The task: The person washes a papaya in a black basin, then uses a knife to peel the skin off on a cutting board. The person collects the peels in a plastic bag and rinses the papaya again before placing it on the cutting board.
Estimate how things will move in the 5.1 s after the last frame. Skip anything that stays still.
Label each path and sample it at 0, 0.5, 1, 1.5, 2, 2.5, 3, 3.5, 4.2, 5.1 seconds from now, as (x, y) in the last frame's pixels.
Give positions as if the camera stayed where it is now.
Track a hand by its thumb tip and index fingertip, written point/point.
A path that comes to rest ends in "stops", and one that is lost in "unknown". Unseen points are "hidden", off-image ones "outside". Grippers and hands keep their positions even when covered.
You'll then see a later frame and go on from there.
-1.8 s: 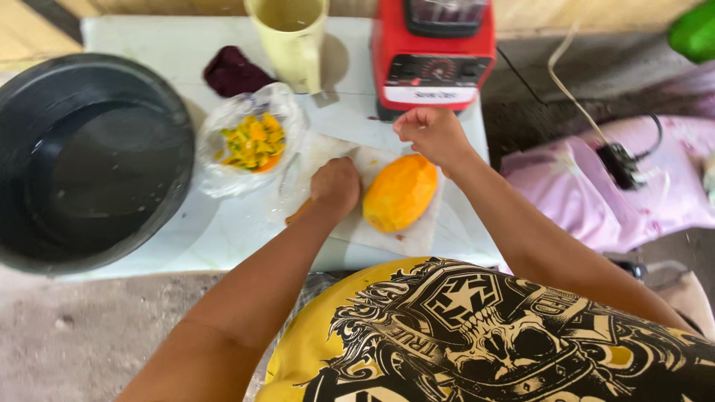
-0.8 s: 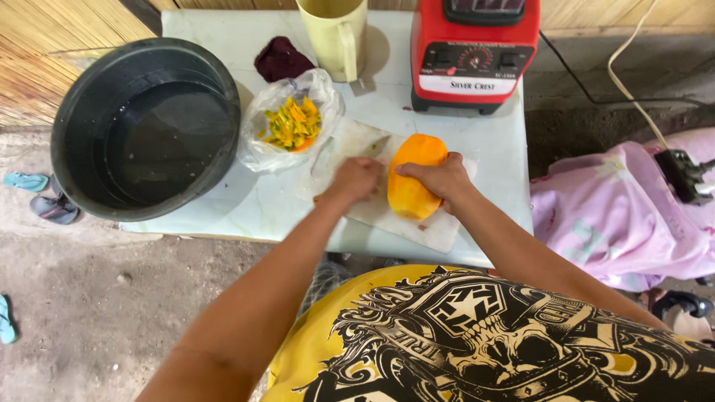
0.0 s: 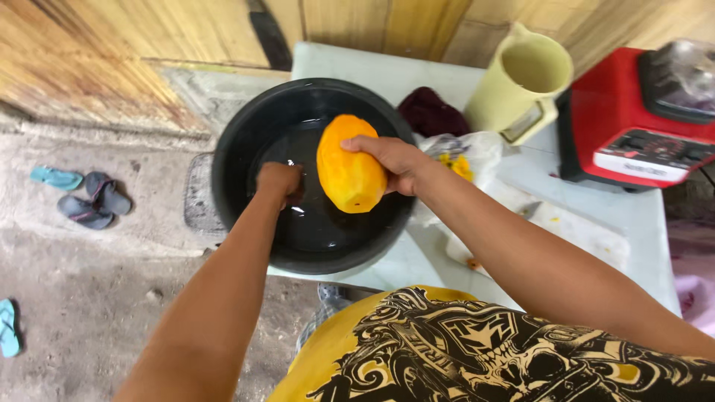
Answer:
peeled orange papaya: (351, 164) (363, 192) (367, 180) (357, 172) (362, 161) (366, 154) (368, 158) (413, 145) (377, 147) (332, 140)
pale yellow plastic pitcher: (518, 87) (518, 87) (518, 87) (518, 87) (518, 87) (518, 87) (518, 87) (518, 87) (518, 72) (368, 52)
left hand: (301, 160)/(299, 173) (374, 147)/(376, 143) (354, 128)/(370, 150) (326, 130)/(331, 148) (349, 136)/(345, 139) (343, 113)/(374, 123) (350, 118)/(375, 131) (394, 100)/(424, 120) (357, 109)/(383, 122) (314, 104)/(349, 114)
right hand: (346, 143)/(339, 152) (345, 173)/(363, 146) (361, 167)/(365, 163) (353, 154)/(368, 161) (358, 142)/(364, 151) (406, 117)/(367, 122) (455, 96)/(433, 112) (496, 87)/(464, 102) (493, 100)/(480, 91) (357, 93)/(348, 85)

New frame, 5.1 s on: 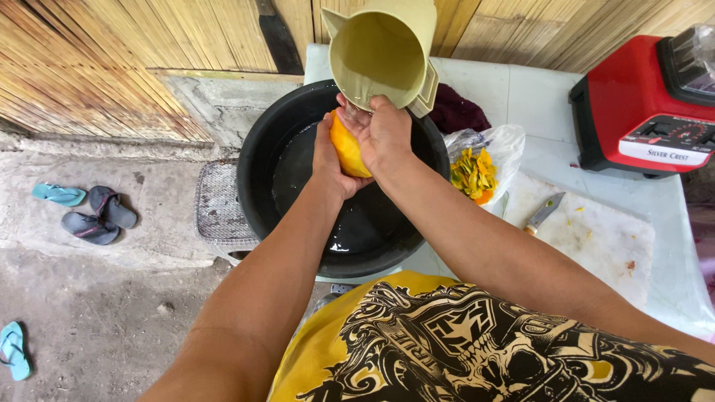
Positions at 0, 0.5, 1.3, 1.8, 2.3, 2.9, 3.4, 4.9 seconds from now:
peeled orange papaya: (349, 148) (354, 152) (356, 148) (374, 142) (365, 135) (454, 141) (575, 176) (640, 221)
pale yellow plastic pitcher: (382, 56) (412, 26) (403, 52) stops
left hand: (326, 114)/(360, 120) (321, 125)/(357, 134) (323, 114)/(365, 117) (336, 110)/(383, 113) (352, 106)/(365, 111) (435, 112)/(424, 111) (564, 190)/(526, 157) (549, 173)/(540, 177)
right hand: (370, 98)/(358, 91) (399, 62)/(385, 58) (404, 110)/(385, 122) (387, 129)/(362, 123) (393, 128)/(381, 134) (438, 166)/(446, 122) (552, 204)/(571, 153) (702, 225)/(685, 219)

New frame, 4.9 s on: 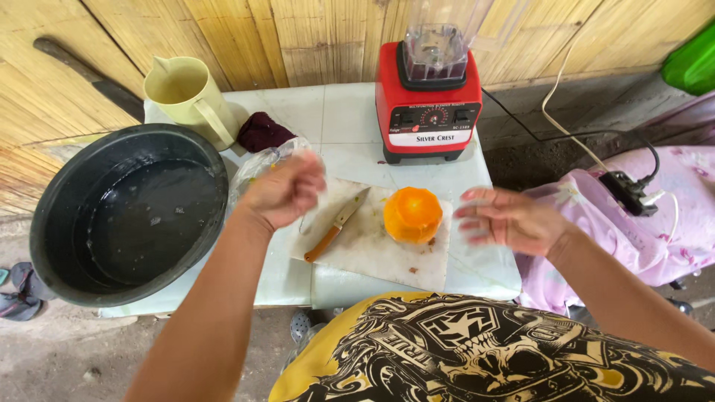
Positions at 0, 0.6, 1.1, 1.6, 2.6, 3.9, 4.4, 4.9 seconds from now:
left hand: (329, 187)/(321, 193) (312, 220)/(299, 210) (232, 200)/(240, 201) (170, 199)/(165, 218) (254, 114)/(257, 117) (150, 180)/(160, 180) (63, 144)/(99, 152) (139, 215)/(127, 207)
right hand: (479, 208)/(469, 204) (480, 215)/(489, 213) (367, 135)/(366, 129) (208, 159)/(209, 163) (224, 144)/(206, 161) (159, 170)/(166, 184) (142, 161)/(130, 175) (183, 219)/(198, 208)

